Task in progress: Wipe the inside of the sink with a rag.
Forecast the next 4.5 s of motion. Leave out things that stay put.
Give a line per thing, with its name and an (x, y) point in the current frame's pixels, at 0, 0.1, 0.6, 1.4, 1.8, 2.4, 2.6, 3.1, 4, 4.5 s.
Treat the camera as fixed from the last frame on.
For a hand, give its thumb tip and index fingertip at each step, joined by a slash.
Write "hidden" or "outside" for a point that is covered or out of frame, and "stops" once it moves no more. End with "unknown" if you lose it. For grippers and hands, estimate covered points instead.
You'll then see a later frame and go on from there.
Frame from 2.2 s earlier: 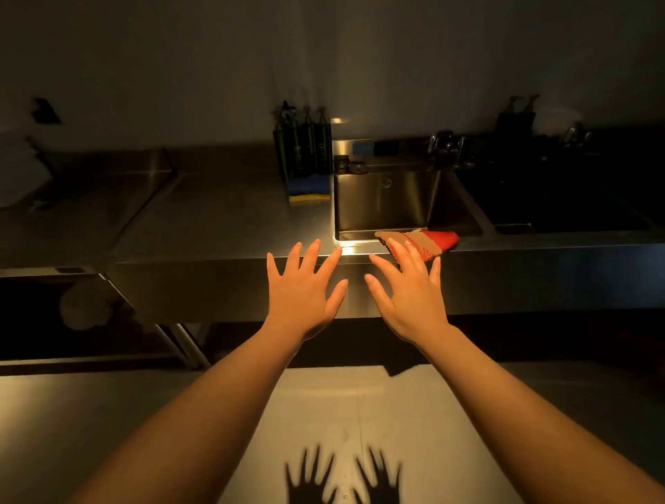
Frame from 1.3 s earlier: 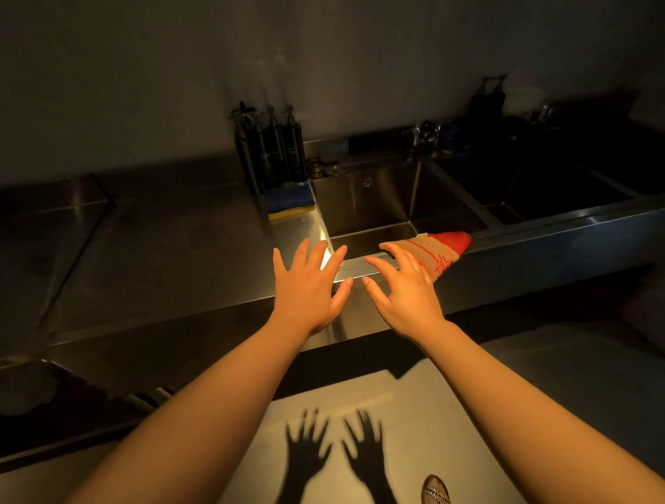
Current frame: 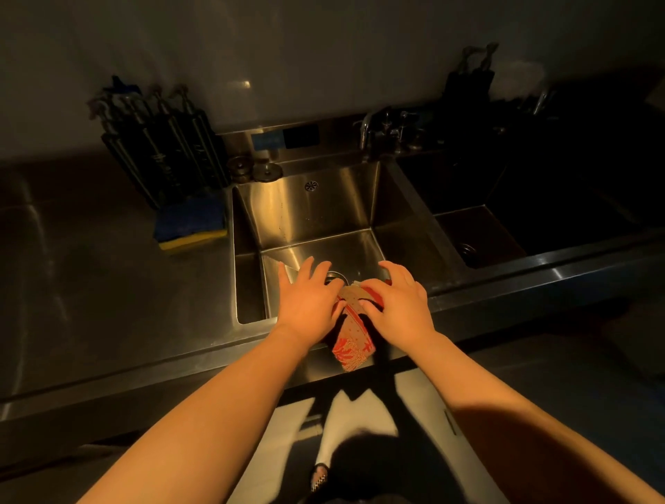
red and tan rag: (353, 317) (353, 317) (351, 314) (353, 314) (362, 310) (436, 268) (464, 261) (502, 236) (510, 198) (537, 180)
left hand: (344, 297)/(342, 276) (343, 301)/(344, 275) (341, 314)/(345, 288) (345, 323)/(350, 293) (352, 305)/(361, 283) (420, 261)/(432, 231) (451, 254)/(460, 228) (487, 237)/(499, 207) (497, 191)/(507, 173) (519, 175)/(526, 156)
right hand: (361, 299)/(358, 281) (357, 300)/(355, 282) (352, 311)/(356, 280) (355, 311)/(357, 297) (366, 297)/(363, 280) (441, 250)/(439, 238) (469, 244)/(467, 233) (508, 224)/(508, 217) (520, 187)/(517, 185) (544, 164)/(535, 161)

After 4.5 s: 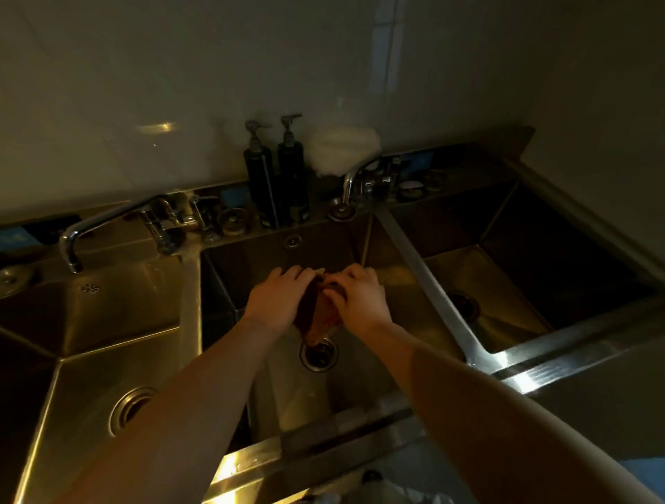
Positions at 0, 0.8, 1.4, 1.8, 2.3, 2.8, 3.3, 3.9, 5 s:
red and tan rag: (319, 310) (317, 328) (320, 345) (311, 344) (310, 325) (305, 323) (302, 315) (306, 323) (302, 311)
left hand: (301, 300)/(312, 271) (300, 320)/(308, 300) (298, 341)/(303, 328) (300, 363)/(300, 333) (293, 352)/(292, 319) (306, 347)/(301, 328) (300, 333)/(296, 317) (299, 341)/(290, 323) (294, 327)/(286, 312)
right hand: (329, 286)/(326, 277) (320, 306)/(315, 301) (315, 340)/(310, 327) (315, 356)/(309, 326) (314, 319)/(304, 299) (306, 336)/(305, 317) (305, 325)/(300, 309) (300, 341)/(297, 323) (297, 325)/(290, 310)

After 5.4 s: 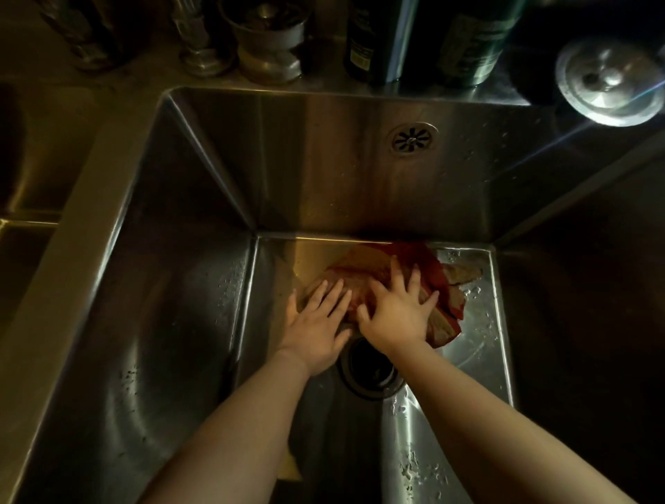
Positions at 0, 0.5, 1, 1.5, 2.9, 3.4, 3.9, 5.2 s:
red and tan rag: (382, 291) (391, 289) (407, 285) (421, 312) (437, 315) (445, 287) (449, 296) (433, 337)
left hand: (351, 325)/(350, 285) (348, 312)/(348, 277) (364, 311)/(365, 275) (356, 332)/(353, 289) (347, 315)/(348, 283) (351, 309)/(358, 277) (344, 318)/(354, 283) (343, 330)/(351, 295)
right hand: (358, 304)/(364, 275) (357, 295)/(355, 265) (376, 291)/(371, 262) (382, 321)/(387, 290) (405, 318)/(413, 287) (417, 283)/(425, 256) (420, 299)/(429, 269) (400, 342)/(408, 304)

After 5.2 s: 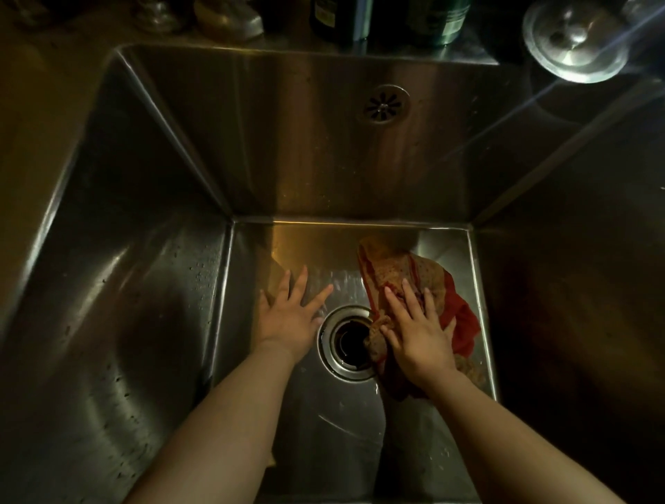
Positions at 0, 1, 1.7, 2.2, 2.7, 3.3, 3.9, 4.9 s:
red and tan rag: (414, 315) (350, 295) (367, 299) (312, 276) (309, 273) (303, 297) (289, 297) (274, 292)
left hand: (324, 312)/(332, 276) (314, 300)/(315, 263) (379, 312)/(397, 280) (321, 285)/(337, 253) (342, 278)/(332, 241) (304, 307)/(328, 269) (289, 310)/(313, 261) (274, 307)/(300, 260)
right hand: (381, 322)/(389, 284) (364, 286)/(376, 252) (420, 308)/(432, 279) (391, 296)/(406, 266) (375, 282)/(387, 254) (368, 290)/(384, 259) (348, 278)/(363, 250) (362, 299)/(373, 270)

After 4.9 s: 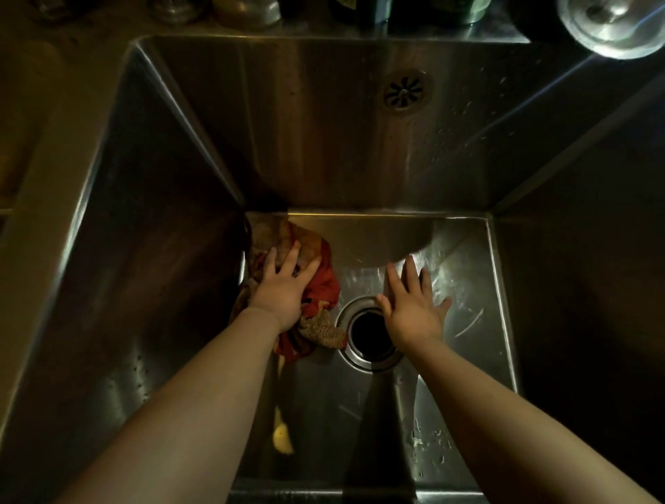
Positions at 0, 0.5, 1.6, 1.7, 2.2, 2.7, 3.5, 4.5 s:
red and tan rag: (291, 285) (287, 350) (294, 382) (295, 383) (285, 366) (305, 371) (353, 332) (366, 343)
left hand: (291, 300)/(317, 252) (282, 368)/(316, 314) (276, 394)/(326, 352) (278, 392)/(328, 352) (270, 373)/(314, 329) (296, 380)/(343, 344) (366, 347)/(390, 309) (361, 369)/(413, 337)
right hand: (380, 291)/(390, 261) (414, 350)/(418, 316) (406, 385)/(420, 321) (408, 386)/(420, 320) (408, 385)/(419, 319) (407, 385)/(419, 318) (408, 386)/(446, 312) (417, 385)/(450, 313)

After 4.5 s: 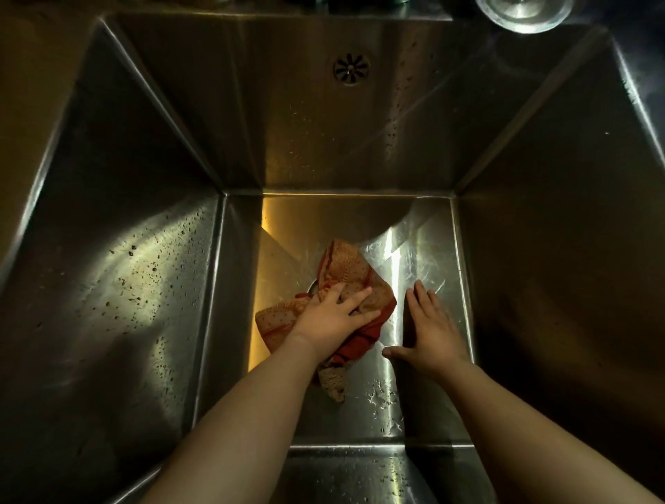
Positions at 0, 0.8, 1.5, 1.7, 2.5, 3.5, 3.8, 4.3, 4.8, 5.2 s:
red and tan rag: (335, 312) (315, 313) (367, 280) (360, 281) (368, 285) (410, 318) (415, 324) (421, 346) (423, 355) (412, 353)
left hand: (330, 335)/(378, 305) (319, 338)/(357, 292) (347, 296)/(361, 256) (308, 293)/(318, 256) (309, 295)/(309, 256) (305, 312)/(306, 272) (305, 311)/(307, 272) (307, 322)/(306, 280) (307, 334)/(306, 282) (306, 334)/(305, 281)
right hand: (381, 348)/(412, 283) (379, 346)/(412, 282) (366, 291)/(405, 245) (323, 298)/(358, 239) (366, 306)/(362, 269) (399, 323)/(408, 289) (401, 329)/(417, 297) (407, 348)/(422, 318) (416, 372)/(412, 330) (399, 369)/(403, 332)

